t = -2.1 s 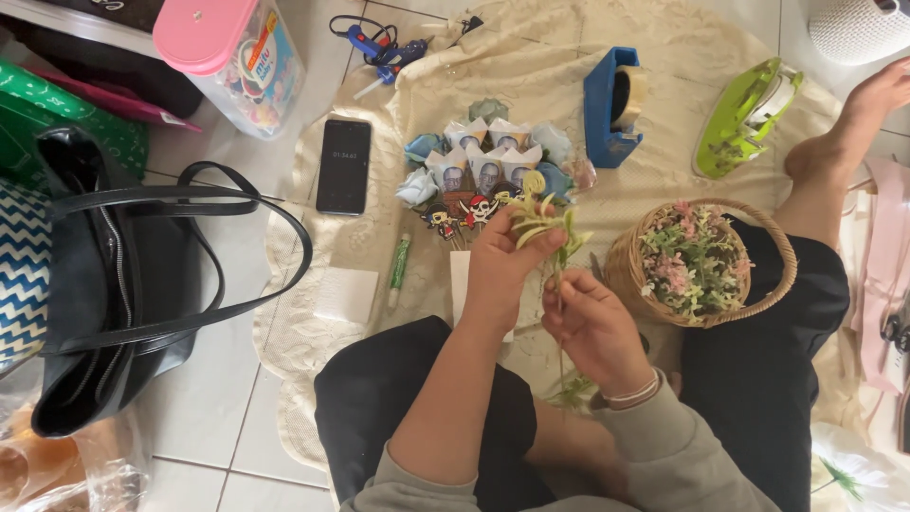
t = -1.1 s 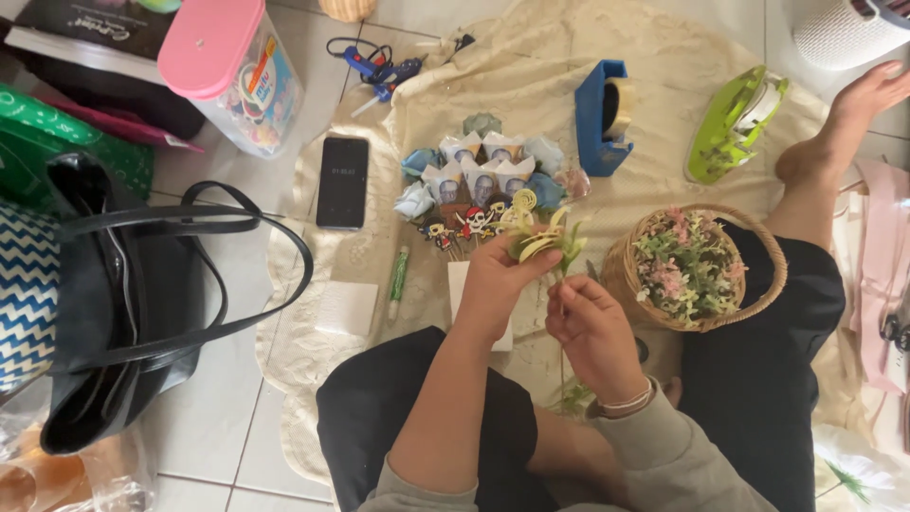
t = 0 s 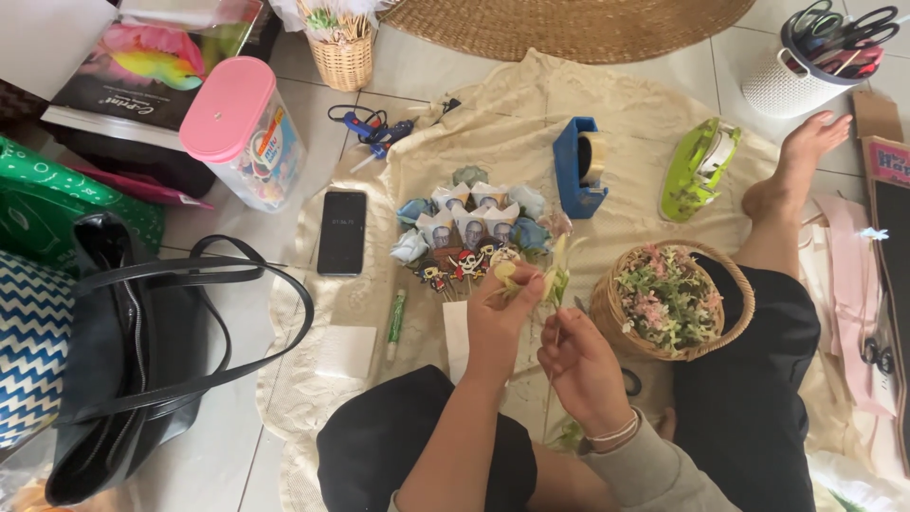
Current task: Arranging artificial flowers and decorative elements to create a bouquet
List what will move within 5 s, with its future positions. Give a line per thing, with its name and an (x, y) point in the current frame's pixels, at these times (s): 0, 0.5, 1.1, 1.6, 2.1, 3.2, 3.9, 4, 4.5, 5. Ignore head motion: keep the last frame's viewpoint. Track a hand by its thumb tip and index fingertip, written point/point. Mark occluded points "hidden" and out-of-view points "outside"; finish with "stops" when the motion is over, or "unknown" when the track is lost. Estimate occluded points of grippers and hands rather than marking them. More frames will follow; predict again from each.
green artificial leaf sprig on a wooden skewer: (547, 284) (554, 285) (564, 280) (552, 288) (561, 291) (552, 279) (554, 271) (553, 273) (547, 261) (544, 245)
left hand: (538, 288)/(535, 279) (553, 296)/(544, 280) (524, 285)/(506, 259) (557, 303)/(542, 290) (569, 305)/(552, 286) (574, 309)/(558, 292) (568, 308)/(563, 299) (565, 309)/(560, 299) (560, 303)/(559, 296) (542, 293)/(549, 295)
right hand: (569, 315)/(562, 318) (567, 312)/(561, 322) (580, 312)/(579, 320) (560, 330)/(559, 335) (582, 313)/(582, 312) (569, 323)/(576, 294) (571, 316)/(569, 319) (568, 316)/(566, 319) (557, 315)/(555, 316) (590, 237)/(572, 233)

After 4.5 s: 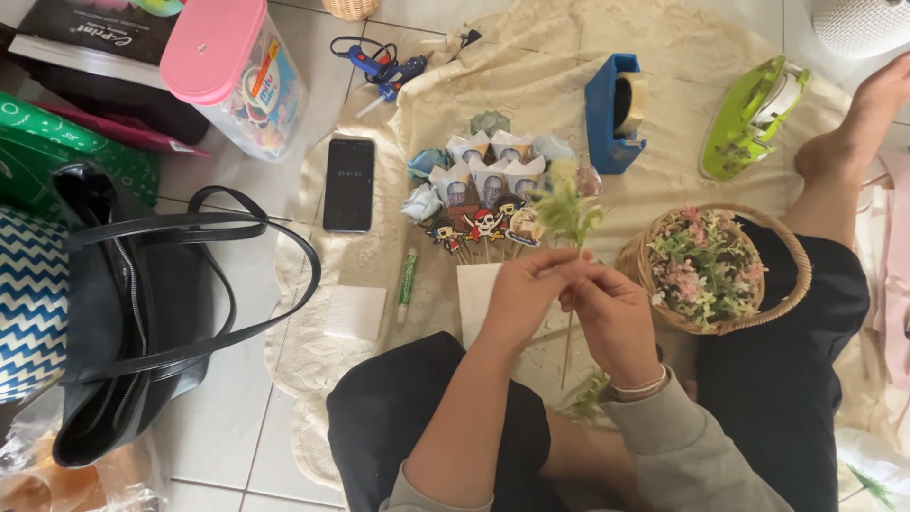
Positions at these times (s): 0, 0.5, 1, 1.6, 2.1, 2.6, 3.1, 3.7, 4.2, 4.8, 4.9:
green artificial leaf sprig on a wooden skewer: (570, 216) (569, 199) (598, 195) (591, 200) (619, 209) (593, 204) (562, 203) (560, 197) (574, 181) stops
left hand: (582, 263)/(581, 255) (563, 252)/(571, 254) (568, 256)/(571, 238) (545, 243)/(554, 230) (577, 251)/(580, 234) (563, 248)/(561, 231) (555, 246)/(549, 232) (559, 243)/(555, 230) (562, 244)/(557, 228) (548, 236)/(553, 233) (548, 236)/(550, 231)
right hand: (578, 276)/(575, 277) (623, 191)/(601, 185) (627, 190)/(620, 167) (640, 206)/(638, 202) (622, 203)/(629, 169) (621, 203)/(616, 170) (593, 234)/(592, 168) (572, 224)/(570, 210) (586, 206)/(584, 195) (578, 208)/(580, 200) (575, 207)/(576, 197)

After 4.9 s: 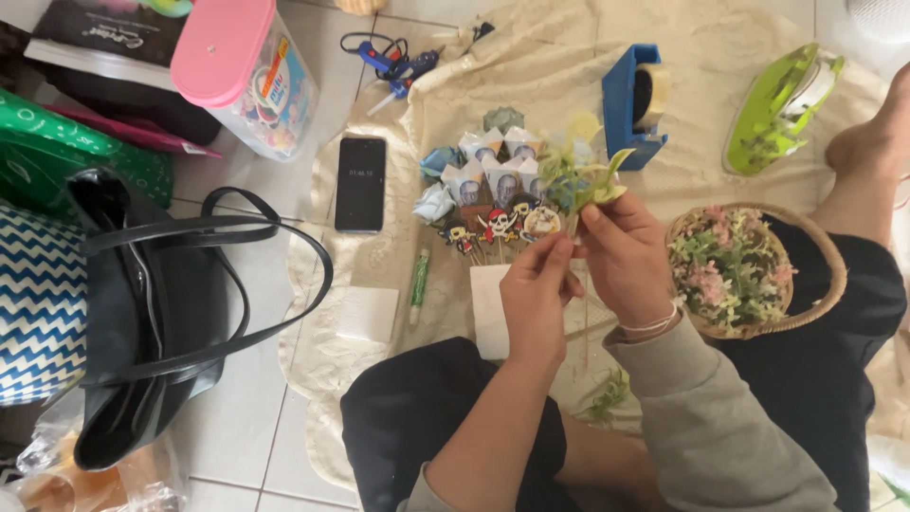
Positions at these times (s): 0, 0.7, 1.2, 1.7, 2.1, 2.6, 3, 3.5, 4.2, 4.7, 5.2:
green artificial leaf sprig on a wooden skewer: (583, 182) (555, 171) (553, 172) (550, 167) (550, 166) (554, 174) (567, 176) (583, 170) (595, 176) (560, 212) (564, 227)
left hand: (562, 242)/(564, 236) (546, 232)/(545, 224) (544, 232)/(544, 225) (544, 229)/(543, 222) (549, 232)/(547, 222) (553, 243)/(536, 222) (563, 251)/(545, 235) (564, 251)/(565, 242) (569, 256)/(570, 242) (583, 258)/(566, 244) (574, 265)/(560, 259)
right hand: (590, 212)/(590, 203) (642, 121)/(652, 136) (652, 126)/(650, 132) (636, 147)/(642, 153) (627, 171)/(629, 177) (593, 255)/(611, 175) (571, 247)/(611, 169) (571, 239)/(602, 190) (589, 241)/(583, 236) (566, 266)/(577, 267) (573, 290)/(577, 278)

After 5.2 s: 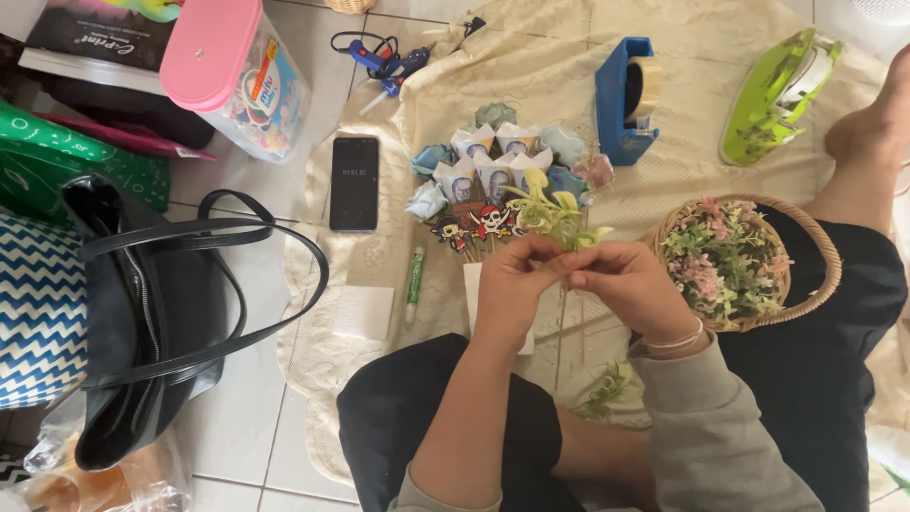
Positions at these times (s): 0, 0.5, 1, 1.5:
green artificial leaf sprig on a wooden skewer: (559, 220) (584, 245) (611, 217) (589, 219)
left hand: (569, 259)/(556, 254) (590, 287)/(583, 279) (595, 273)/(579, 245) (578, 250)/(572, 261)
right hand: (570, 284)/(573, 272) (588, 299)/(590, 287) (588, 271)/(591, 264) (575, 279)/(584, 269)

